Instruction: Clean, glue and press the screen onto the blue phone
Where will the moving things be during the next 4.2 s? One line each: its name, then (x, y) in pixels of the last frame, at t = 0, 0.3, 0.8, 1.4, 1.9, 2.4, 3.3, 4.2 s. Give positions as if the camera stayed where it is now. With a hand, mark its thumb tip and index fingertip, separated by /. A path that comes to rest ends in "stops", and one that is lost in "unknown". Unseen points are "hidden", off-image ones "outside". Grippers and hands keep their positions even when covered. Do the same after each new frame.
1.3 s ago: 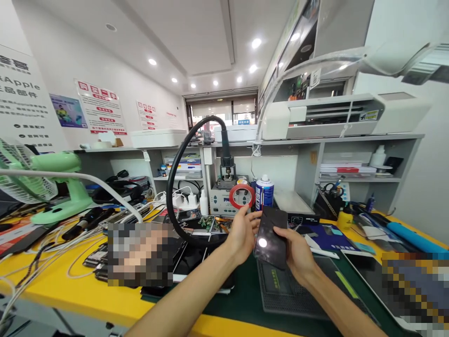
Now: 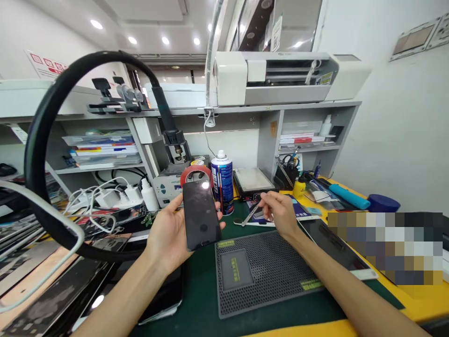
dark blue phone with black screen: (201, 214) (201, 220) (214, 235) (217, 239) (204, 225) (211, 232) (213, 236) (214, 236)
silver tweezers: (251, 214) (251, 214) (247, 220) (269, 192) (246, 214) (253, 214) (239, 232) (236, 236)
left hand: (188, 196)/(212, 197) (187, 199)/(212, 202) (202, 206)/(228, 216) (205, 211)/(232, 223) (189, 202)/(214, 206) (199, 204)/(224, 214) (200, 207)/(225, 219) (201, 208)/(223, 216)
right hand: (260, 194)/(261, 209) (263, 202)/(257, 199) (259, 215)/(250, 216) (265, 191)/(266, 186) (245, 216)/(250, 223) (242, 209)/(253, 228) (233, 217)/(241, 246) (229, 224)/(238, 249)

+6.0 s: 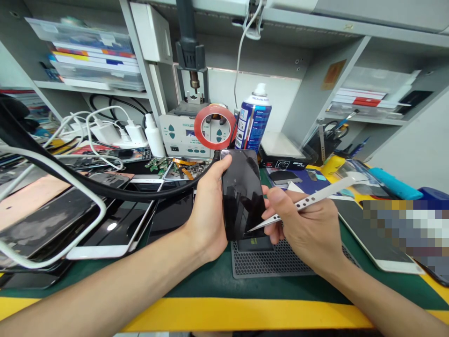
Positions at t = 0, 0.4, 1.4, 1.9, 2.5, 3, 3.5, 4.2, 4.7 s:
dark blue phone with black screen: (243, 195) (243, 194) (244, 197) (243, 197) (241, 195) (238, 197) (241, 201) (242, 206) (246, 211)
silver tweezers: (302, 204) (303, 204) (302, 206) (302, 208) (343, 175) (303, 170) (307, 163) (312, 153) (368, 142)
left hand: (231, 159)/(260, 175) (231, 159)/(261, 174) (232, 161)/(261, 179) (232, 161)/(261, 178) (231, 158)/(259, 174) (231, 163)/(254, 175) (236, 166)/(257, 181) (239, 168)/(261, 188) (243, 172)/(267, 194)
right hand: (265, 189)/(266, 218) (264, 190)/(266, 220) (266, 190)/(267, 223) (265, 190)/(268, 224) (315, 156)/(321, 195) (290, 173)/(303, 183) (317, 162)/(308, 162) (308, 165)/(308, 166) (372, 111)/(371, 115)

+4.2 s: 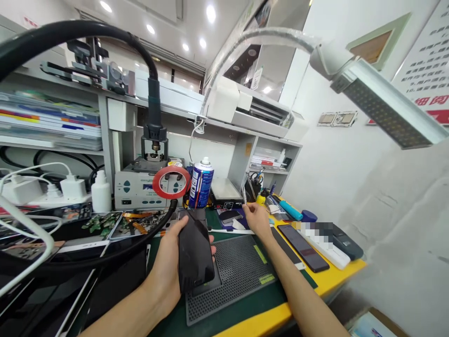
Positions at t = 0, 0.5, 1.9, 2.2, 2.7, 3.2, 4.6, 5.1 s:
silver tweezers: (244, 197) (270, 188) hidden hidden hidden hidden hidden hidden
blue-handled pry knife: hidden hidden hidden hidden hidden (270, 170) (209, 253) (207, 254)
left hand: (191, 219)/(209, 231) (194, 221)/(213, 236) (193, 222)/(211, 236) (194, 223)/(213, 239) (193, 221)/(215, 242) (192, 221)/(214, 241) (182, 217)/(199, 233) (183, 218)/(195, 236)
right hand: (243, 205)/(244, 206) (266, 172)/(267, 173) (257, 167)/(260, 167) (267, 170)/(270, 171) (257, 173)/(260, 174) (270, 156)/(274, 156) (193, 264)/(196, 280) (197, 262)/(199, 278)

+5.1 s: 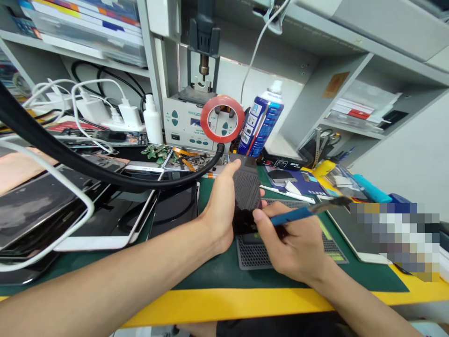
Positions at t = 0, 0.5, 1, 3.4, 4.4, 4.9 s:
dark blue phone with black screen: (246, 195) (246, 195) (246, 195) (244, 196) (254, 201) hidden
blue-handled pry knife: (296, 214) (300, 212) (297, 216) (306, 227) (339, 210) (338, 171)
left hand: (241, 160)/(256, 185) (238, 161)/(258, 182) (238, 161)/(258, 182) (234, 161)/(257, 187) (256, 154)/(265, 183) unknown
right hand: (259, 215)/(261, 232) (259, 215)/(260, 232) (257, 217)/(258, 235) (265, 229)/(268, 236) (293, 196)/(279, 204) (280, 164)/(278, 192)

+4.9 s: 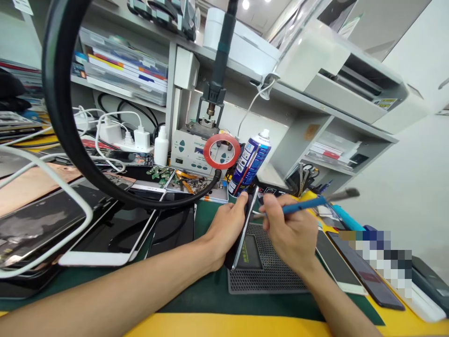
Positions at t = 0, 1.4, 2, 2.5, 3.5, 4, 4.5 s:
dark blue phone with black screen: hidden (245, 236) (273, 244) (275, 244) (275, 247) (274, 247) (247, 237)
blue-handled pry knife: (305, 204) (321, 176) (375, 193) (360, 189) (364, 197) (364, 199) (348, 191)
right hand: (265, 195)/(264, 218) (291, 167)/(282, 189) (325, 181)/(314, 219) (319, 180)/(306, 212) (312, 186)/(303, 217) (312, 188)/(304, 219) (313, 177)/(300, 205)

